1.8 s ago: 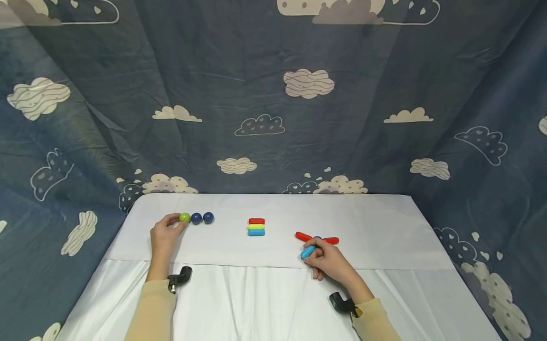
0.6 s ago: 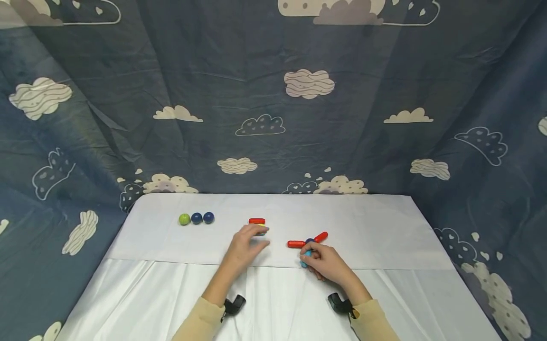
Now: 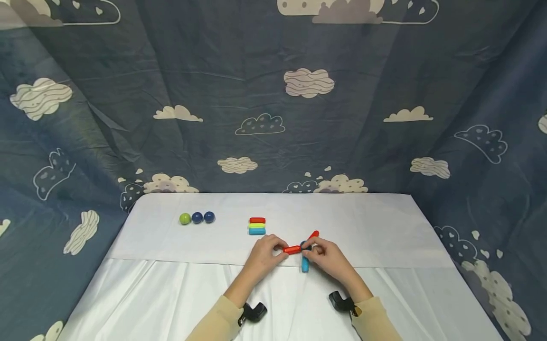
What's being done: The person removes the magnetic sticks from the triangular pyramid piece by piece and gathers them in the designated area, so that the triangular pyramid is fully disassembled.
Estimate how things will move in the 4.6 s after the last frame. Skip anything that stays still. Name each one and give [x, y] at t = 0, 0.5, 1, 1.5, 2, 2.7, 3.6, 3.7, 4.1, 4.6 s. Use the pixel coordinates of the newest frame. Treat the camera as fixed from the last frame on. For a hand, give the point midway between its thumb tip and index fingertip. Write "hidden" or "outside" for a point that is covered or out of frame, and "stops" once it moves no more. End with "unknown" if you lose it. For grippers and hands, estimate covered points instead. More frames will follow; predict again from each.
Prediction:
red magnetic stick: [292, 250] [294, 254] [290, 250] [290, 252] [292, 251] [260, 237] stops
red magnetic stick: [314, 236] [309, 234] [306, 238] [306, 239] [308, 239] hidden [304, 237] [303, 237] [291, 241] [281, 252]
dark blue magnetic ball: [305, 246] [306, 247] [304, 251] [305, 252] [306, 251] hidden [304, 250] [303, 250] [297, 254] [294, 258]
left hand: [295, 249] [298, 255] [294, 247] [295, 250] [295, 248] [264, 235] [260, 230] [262, 229] [286, 240] [289, 249]

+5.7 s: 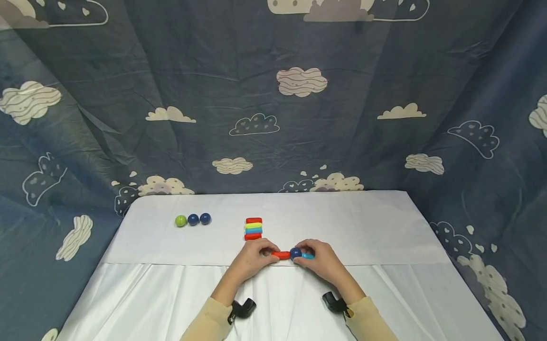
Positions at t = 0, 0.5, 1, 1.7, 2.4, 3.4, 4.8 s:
red magnetic stick: [281, 255] [277, 252] [254, 243] [253, 242] hidden [252, 242] [252, 242]
dark blue magnetic ball: [296, 253] [298, 251] [298, 251] [298, 251] [296, 248] [282, 252] [273, 239]
light blue magnetic stick: [309, 256] [311, 253] [311, 254] [310, 254] [309, 251] [298, 253] [298, 247]
left hand: [287, 254] [281, 251] [260, 242] [257, 240] [278, 244] [292, 251] [282, 238]

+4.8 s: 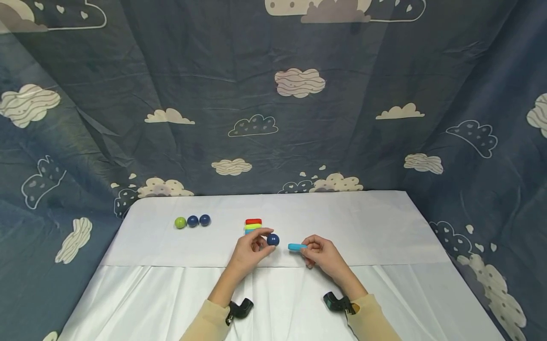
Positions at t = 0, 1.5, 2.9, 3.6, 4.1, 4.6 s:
dark blue magnetic ball: [273, 240] [185, 229] stops
light blue magnetic stick: [297, 247] [297, 248] [296, 248] [285, 253] [275, 249] [256, 248]
left hand: [281, 239] [195, 228] [267, 233] [290, 252] [280, 249] [259, 246]
right hand: [308, 247] [308, 248] [307, 248] [297, 253] [288, 249] [271, 248]

